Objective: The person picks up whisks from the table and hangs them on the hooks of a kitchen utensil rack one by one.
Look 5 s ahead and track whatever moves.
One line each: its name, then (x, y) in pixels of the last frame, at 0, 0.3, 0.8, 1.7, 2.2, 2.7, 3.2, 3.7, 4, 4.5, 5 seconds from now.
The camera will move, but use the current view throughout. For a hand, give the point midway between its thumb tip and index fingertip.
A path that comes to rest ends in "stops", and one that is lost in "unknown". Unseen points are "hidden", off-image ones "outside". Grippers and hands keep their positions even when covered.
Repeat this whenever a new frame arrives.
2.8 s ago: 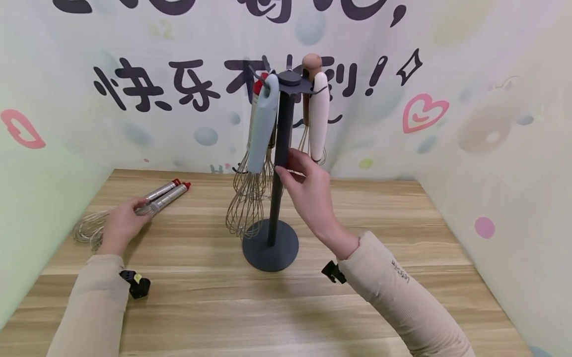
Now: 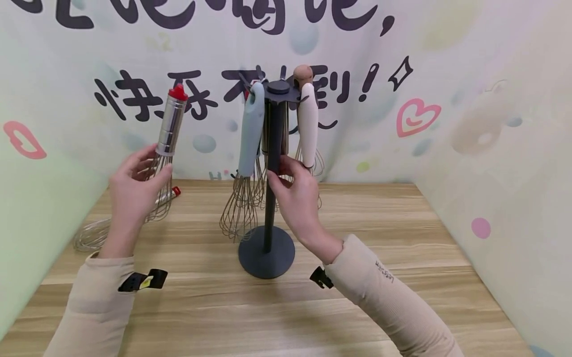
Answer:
steel whisk with red cap: (165, 152) (169, 149) (183, 151) (219, 171) (225, 175) (223, 174) (218, 171) (211, 169) (204, 168) stops
left hand: (166, 154) (170, 152) (185, 157) (217, 178) (222, 182) (222, 181) (217, 178) (210, 175) (204, 173) stops
right hand: (270, 165) (270, 166) (274, 167) (318, 106) (310, 90) (308, 90) (300, 94) (291, 94) (284, 94) (285, 93) (297, 91)

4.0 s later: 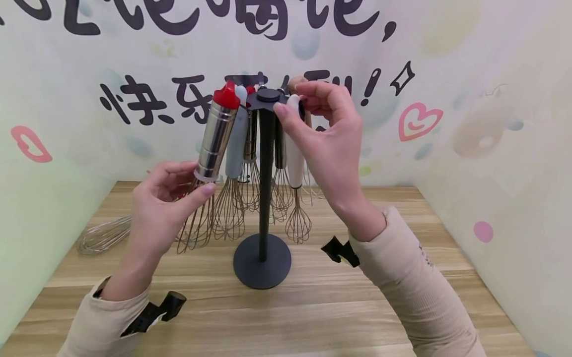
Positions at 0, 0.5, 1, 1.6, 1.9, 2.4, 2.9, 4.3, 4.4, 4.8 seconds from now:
steel whisk with red cap: (207, 172) (208, 171) (205, 173) (210, 178) (215, 180) (221, 180) (223, 180) (236, 182) (236, 181) (241, 181)
left hand: (207, 177) (207, 176) (204, 178) (209, 177) (216, 177) (222, 176) (225, 178) (231, 184) (230, 184) (217, 176)
right hand: (287, 99) (287, 98) (300, 96) (302, 98) (301, 99) (303, 100) (305, 100) (299, 101) stops

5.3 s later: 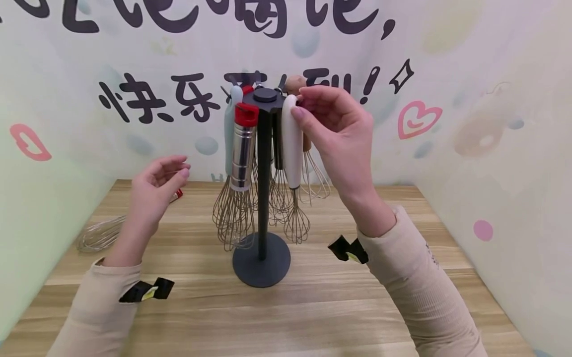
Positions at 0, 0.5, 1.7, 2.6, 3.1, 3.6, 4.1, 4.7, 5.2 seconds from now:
steel whisk with red cap: (120, 225) (120, 225) (120, 225) (139, 221) (138, 222) (136, 223) (132, 221) (144, 194) (139, 178)
left hand: (186, 166) (149, 183) (124, 216) (133, 225) (137, 226) (136, 228) (133, 222) (139, 197) (140, 179)
right hand: (297, 102) (296, 103) (296, 104) (296, 104) (297, 103) (306, 101) (310, 106) (302, 114) (301, 115)

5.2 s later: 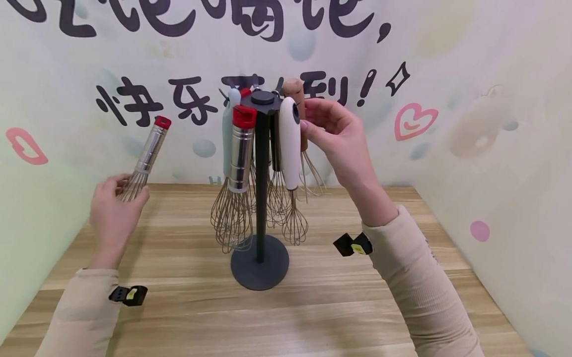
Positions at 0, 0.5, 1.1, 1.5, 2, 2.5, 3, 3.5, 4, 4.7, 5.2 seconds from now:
steel whisk with red cap: (139, 178) (146, 157) (156, 153) (159, 155) (160, 155) (159, 155) (159, 157) (164, 164) (209, 187) (230, 194) (237, 200)
left hand: (137, 182) (145, 168) (156, 167) (159, 170) (161, 170) (159, 169) (159, 170) (164, 179) (205, 203) (229, 210) (236, 218)
right hand: (299, 116) (299, 117) (310, 99) (294, 108) (291, 110) (285, 108) (293, 102) (288, 90) (288, 90) (291, 90) (295, 92)

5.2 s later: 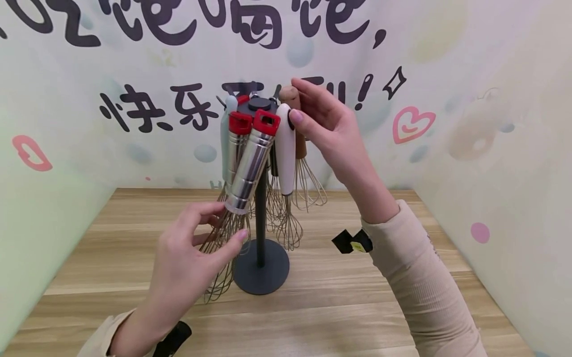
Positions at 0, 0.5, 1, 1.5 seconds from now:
steel whisk with red cap: (238, 203) (248, 209) (253, 204) hidden
left hand: (236, 221) (248, 221) (254, 206) unknown

